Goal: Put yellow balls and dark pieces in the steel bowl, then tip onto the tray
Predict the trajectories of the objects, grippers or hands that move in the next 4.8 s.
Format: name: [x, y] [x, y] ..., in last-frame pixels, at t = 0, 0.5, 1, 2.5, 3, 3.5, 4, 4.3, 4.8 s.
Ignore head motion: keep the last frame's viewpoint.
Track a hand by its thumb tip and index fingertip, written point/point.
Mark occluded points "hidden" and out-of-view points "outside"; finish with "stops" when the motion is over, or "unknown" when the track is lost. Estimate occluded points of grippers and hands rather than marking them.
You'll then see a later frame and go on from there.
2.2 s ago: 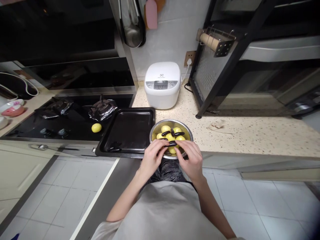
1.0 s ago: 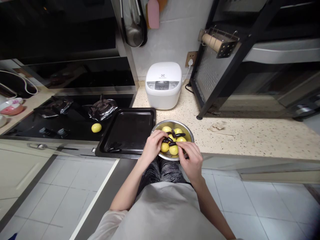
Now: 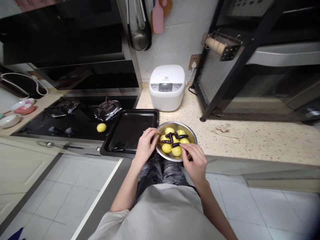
dark oblong piece: hidden [118, 145] [116, 150] [127, 143] [142, 145] [152, 149] [183, 142] [184, 139] [182, 138]
left hand: [159, 136]/[162, 135] [121, 146]/[123, 143] [126, 149]/[122, 150] [130, 143]/[133, 141] [143, 144]/[146, 144] [158, 151]/[156, 149] [144, 141]/[144, 138] [143, 143]/[144, 142] [148, 140]/[149, 139]
right hand: [184, 149]/[179, 147] [181, 150]/[176, 148] [175, 152]/[170, 150] [169, 155]/[163, 153] [155, 153]/[150, 151] [160, 155]/[154, 148] [185, 145]/[181, 141] [185, 143]/[184, 138] [182, 141]/[182, 137]

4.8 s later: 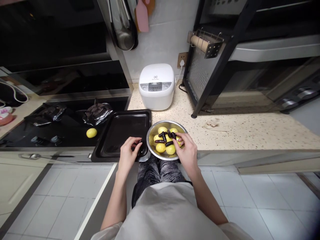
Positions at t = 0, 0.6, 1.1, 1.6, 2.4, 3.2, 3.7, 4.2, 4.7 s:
left hand: [142, 142]/[143, 140] [166, 143]/[165, 137] [163, 143]/[163, 136] [159, 146]/[160, 140] [148, 145]/[149, 139] [163, 142]/[169, 133] [164, 141]/[169, 135] [164, 142]/[169, 136] [165, 139]/[167, 135]
right hand: [175, 139]/[174, 135] [167, 148]/[164, 139] [171, 140]/[168, 131] [170, 140]/[166, 132] [188, 142]/[184, 138] [175, 142]/[165, 133] [174, 141]/[164, 134] [174, 141]/[166, 136] [174, 136]/[165, 133]

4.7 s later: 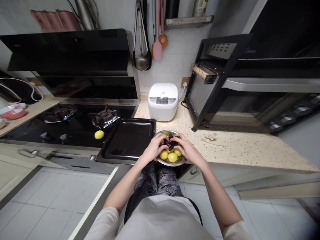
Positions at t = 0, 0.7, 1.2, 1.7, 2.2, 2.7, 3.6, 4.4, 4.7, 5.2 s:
steel bowl: [170, 148] [170, 148] [170, 148] [170, 148] [170, 148] [171, 148] [133, 132] [123, 130] [125, 131] [131, 130]
dark oblong piece: [160, 149] [160, 149] [160, 149] [159, 149] [150, 124] hidden hidden hidden hidden hidden
bunch of dark oblong pieces: [170, 143] [142, 127] [148, 127] [147, 129] stops
left hand: [168, 146]/[170, 142] [145, 132]/[144, 129] [147, 132]/[147, 125] [149, 143]/[149, 137] [142, 147]/[143, 142] [162, 153]/[162, 142] [145, 143]/[128, 129] [134, 142]/[121, 133] [135, 144]/[123, 134] [142, 145]/[140, 139]
right hand: [176, 145]/[168, 141] [144, 129]/[143, 129] [154, 131]/[150, 128] [165, 149]/[162, 148] [149, 126]/[150, 125] [184, 143]/[184, 145] [144, 129]/[144, 126] [134, 132]/[131, 123] [137, 132]/[133, 123] [142, 130]/[138, 121]

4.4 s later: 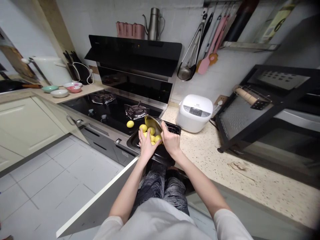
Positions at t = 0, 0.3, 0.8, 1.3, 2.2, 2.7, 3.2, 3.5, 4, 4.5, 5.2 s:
steel bowl: [154, 127] [157, 128] [162, 129] [197, 148] [206, 158] [208, 159] [209, 160] [209, 161] [206, 160] [203, 161] [203, 162]
black baking tray: [153, 143] [153, 143] [153, 143] [153, 143] [154, 139] [155, 140] [156, 140] [154, 143] [160, 144] [160, 144] [164, 141]
yellow ball: hidden hidden [168, 145] [173, 144] [192, 143] stops
left hand: [159, 140]/[150, 129] [159, 143]/[151, 130] [165, 146]/[164, 140] [168, 147]/[164, 142] [133, 136]/[133, 133] [132, 138]/[134, 134] [133, 139]/[134, 135] [130, 141]/[130, 137] [137, 140]/[137, 136] [137, 141]/[138, 136] [177, 144]/[181, 142]
right hand: [164, 131]/[163, 122] [166, 132]/[165, 123] [172, 132]/[170, 123] [214, 151]/[212, 156] [219, 161]/[222, 169] [222, 163]/[225, 170] [222, 164]/[225, 171] [224, 166]/[224, 171] [220, 163]/[222, 169] [217, 163]/[220, 171] [225, 167]/[218, 173]

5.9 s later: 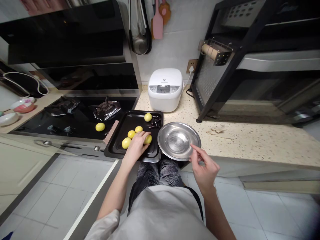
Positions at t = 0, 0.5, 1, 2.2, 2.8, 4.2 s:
yellow ball: [148, 139] [173, 144] [181, 138] [171, 135] stops
yellow ball: [123, 136] [123, 136] [123, 136] [153, 140] [181, 140] [182, 135]
left hand: [148, 142]/[152, 134] [177, 152]/[177, 137] [172, 159]/[172, 145] [155, 143]/[153, 137] [170, 153]/[172, 145] [140, 144]/[142, 141]
right hand: [194, 151]/[190, 146] [173, 149]/[175, 140] [181, 140]/[180, 134] [178, 144]/[175, 141] [181, 145]/[184, 138] [186, 138]/[185, 135]

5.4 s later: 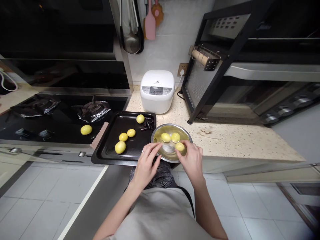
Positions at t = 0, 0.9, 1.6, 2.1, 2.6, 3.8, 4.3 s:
yellow ball: [120, 147] [120, 146] [140, 144] [159, 150] [166, 146] [162, 144] [162, 144]
left hand: [160, 156]/[164, 144] [127, 142]/[126, 136] [143, 148]/[138, 141] [160, 156]/[154, 145] [155, 153]/[154, 141] [127, 140]/[126, 132] [130, 139]/[131, 134]
right hand: [178, 148]/[179, 145] [178, 145]/[179, 144] [163, 153]/[161, 148] [161, 155]/[160, 144] [165, 148]/[165, 143] [165, 147]/[163, 148] [174, 149]/[170, 148]

